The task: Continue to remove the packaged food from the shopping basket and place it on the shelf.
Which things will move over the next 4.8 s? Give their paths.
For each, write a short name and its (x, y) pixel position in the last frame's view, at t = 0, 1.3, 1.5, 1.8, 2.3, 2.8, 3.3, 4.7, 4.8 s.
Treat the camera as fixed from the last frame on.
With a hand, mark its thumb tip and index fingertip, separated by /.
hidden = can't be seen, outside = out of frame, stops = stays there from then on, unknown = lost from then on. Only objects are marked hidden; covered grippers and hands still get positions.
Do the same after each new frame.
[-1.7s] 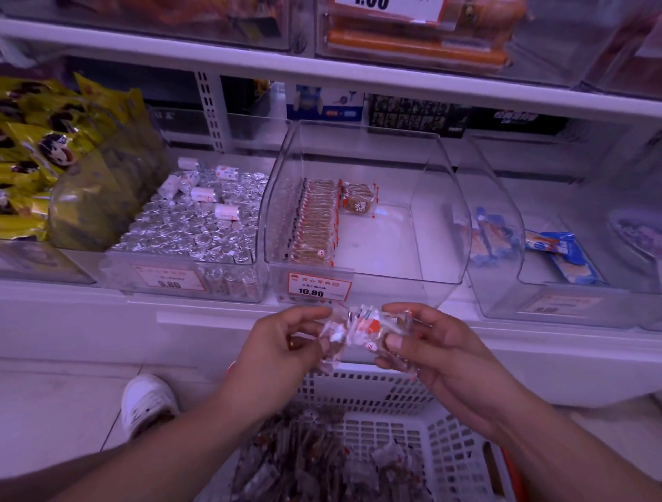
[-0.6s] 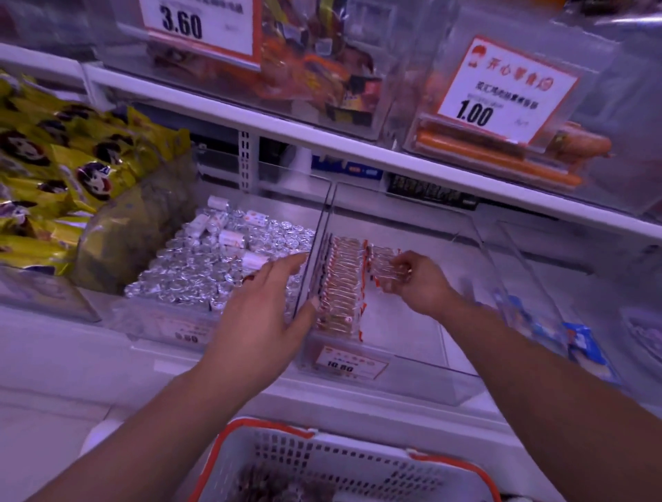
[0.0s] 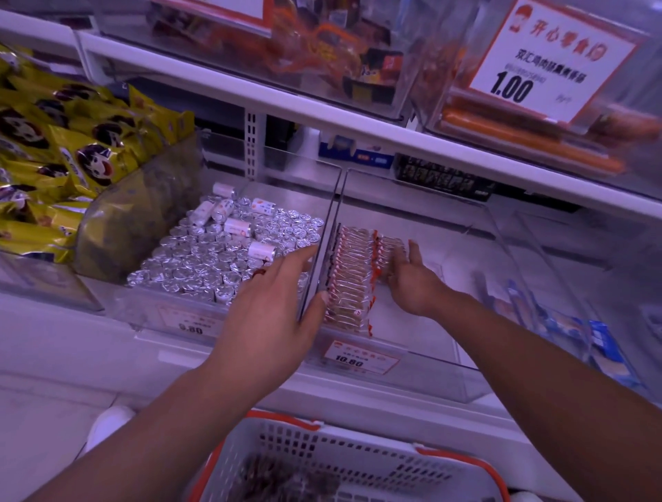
bunch of clear-wrapped brown snacks: hidden hidden hidden hidden outside outside outside (401, 472) (397, 469)
left hand: (323, 293)/(314, 244) outside outside outside outside outside (368, 454)/(367, 469) (366, 431)/(366, 412) (362, 432)/(364, 402)
right hand: (395, 277)/(399, 238) outside outside outside outside outside outside/(409, 477) (407, 470)/(387, 424) (402, 468)/(384, 436)

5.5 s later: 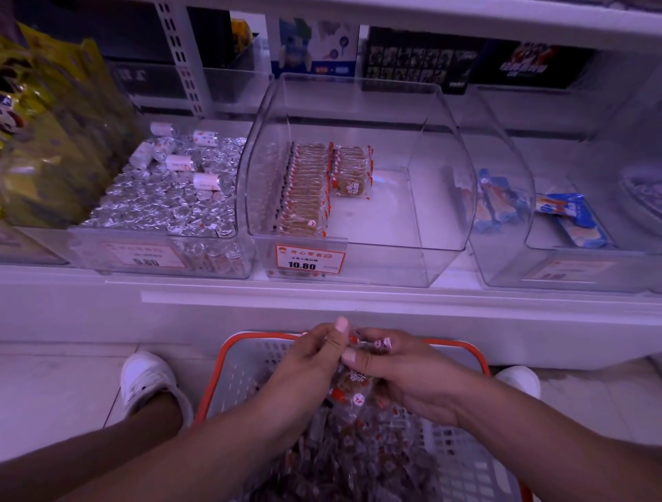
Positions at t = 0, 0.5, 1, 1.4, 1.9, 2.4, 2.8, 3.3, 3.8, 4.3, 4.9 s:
bunch of clear-wrapped brown snacks: (355, 375) (352, 344) (314, 324) (344, 343) (337, 331) (341, 334) (337, 324) (338, 318) (354, 305) (350, 189) (351, 191)
left hand: (347, 322)/(366, 335) (342, 316)/(334, 300) (304, 304)/(289, 270) (347, 311)/(354, 319) (333, 311)/(335, 302) (344, 310)/(347, 306) (335, 310)/(334, 289) (361, 315)/(351, 279) (365, 308)/(336, 231) (234, 186)/(229, 159) (240, 194)/(232, 167)
right hand: (339, 358)/(325, 342) (371, 309)/(371, 307) (358, 336)/(352, 302) (336, 345)/(353, 298) (387, 294)/(362, 306) (368, 317)/(359, 287) (382, 307)/(388, 293) (358, 321)/(336, 310) (364, 305)/(330, 306) (346, 203)/(353, 194) (346, 207)/(348, 163)

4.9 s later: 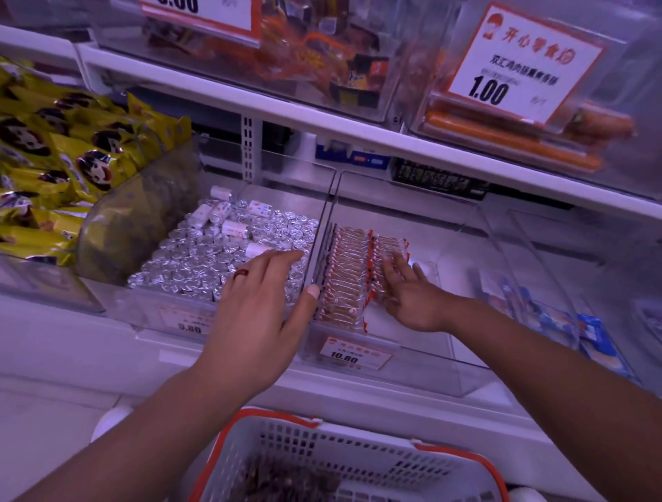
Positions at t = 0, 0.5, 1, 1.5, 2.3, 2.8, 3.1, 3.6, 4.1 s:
bunch of clear-wrapped brown snacks: hidden hidden hidden hidden outside outside outside outside (402, 492)
left hand: (312, 286)/(301, 254) (313, 288)/(303, 257) (313, 295)/(303, 261) (328, 330)/(343, 300) outside outside outside (422, 498)/(398, 485) (343, 431)/(348, 396)
right hand: (382, 295)/(387, 253) (394, 307)/(383, 257) (379, 298)/(388, 257) (457, 300)/(442, 274) outside outside outside outside/(392, 489) outside/(393, 471)

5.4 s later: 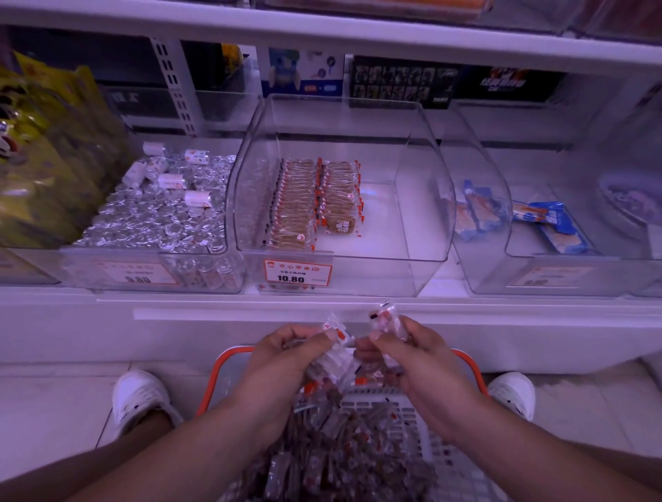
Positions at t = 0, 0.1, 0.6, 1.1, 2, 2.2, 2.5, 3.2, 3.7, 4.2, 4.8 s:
bunch of clear-wrapped brown snacks: (354, 350) (349, 357) (349, 353) (357, 351) (336, 343) (343, 346) (340, 351) (339, 354) (335, 347) (347, 202) (337, 229)
left hand: (338, 336)/(330, 339) (343, 342)/(324, 341) (323, 329)/(318, 318) (329, 336)/(340, 348) (337, 335)/(317, 303) (364, 365)/(336, 308) (351, 340)/(337, 311) (371, 352)/(350, 319) (374, 351)/(350, 308) (215, 193)/(217, 166) (238, 219)/(225, 191)
right hand: (372, 332)/(366, 330) (350, 349)/(351, 337) (350, 360)/(363, 326) (383, 334)/(375, 323) (368, 327)/(351, 329) (365, 335)/(350, 342) (358, 339)/(343, 338) (356, 343)/(318, 338) (347, 356)/(309, 347) (351, 229)/(346, 188) (339, 255)/(340, 197)

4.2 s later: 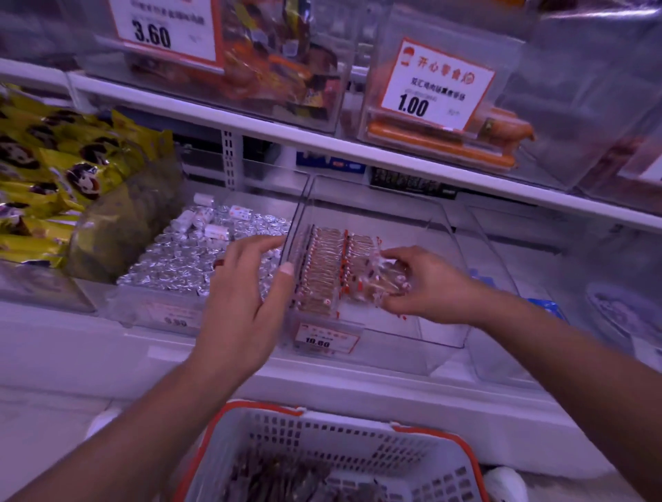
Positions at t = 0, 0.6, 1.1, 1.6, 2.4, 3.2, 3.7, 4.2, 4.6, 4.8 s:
bunch of clear-wrapped brown snacks: (379, 279) (356, 297) (355, 297) (353, 296) (363, 306) stops
bunch of clear-wrapped brown snacks: hidden hidden hidden hidden hidden outside outside (301, 496) (310, 496) (311, 498)
left hand: (283, 263)/(284, 238) (288, 283)/(276, 255) (288, 287)/(275, 254) (290, 291)/(276, 257) (280, 301)/(287, 273) outside/(319, 471) outside/(305, 496) (285, 497)/(285, 472) outside/(306, 480) outside/(305, 489)
right hand: (381, 304)/(378, 266) (357, 322)/(363, 268) (362, 325)/(353, 274) (353, 320)/(347, 267) (405, 267)/(405, 242) outside/(341, 485) (300, 501)/(326, 489) (293, 493)/(314, 483) (304, 495)/(310, 494) outside/(313, 498)

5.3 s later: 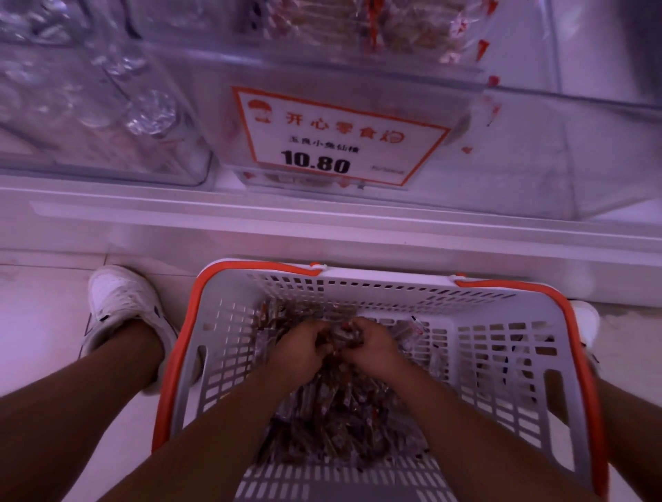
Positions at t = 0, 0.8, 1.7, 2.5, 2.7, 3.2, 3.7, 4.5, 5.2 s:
bunch of clear-wrapped brown snacks: (339, 337) (464, 409) (429, 294) (403, 301) (408, 308) (430, 304) hidden (467, 155) (474, 157)
left hand: (329, 348)/(337, 334) (418, 359)/(436, 380) (434, 315)/(417, 263) (450, 276)/(410, 263) (488, 291)/(459, 270) (583, 328)/(428, 258) unknown
right hand: (338, 353)/(339, 334) (518, 416)/(521, 329) (489, 271)/(459, 246) (425, 317)/(419, 253) (460, 378)/(395, 258) (424, 348)/(342, 299) unknown

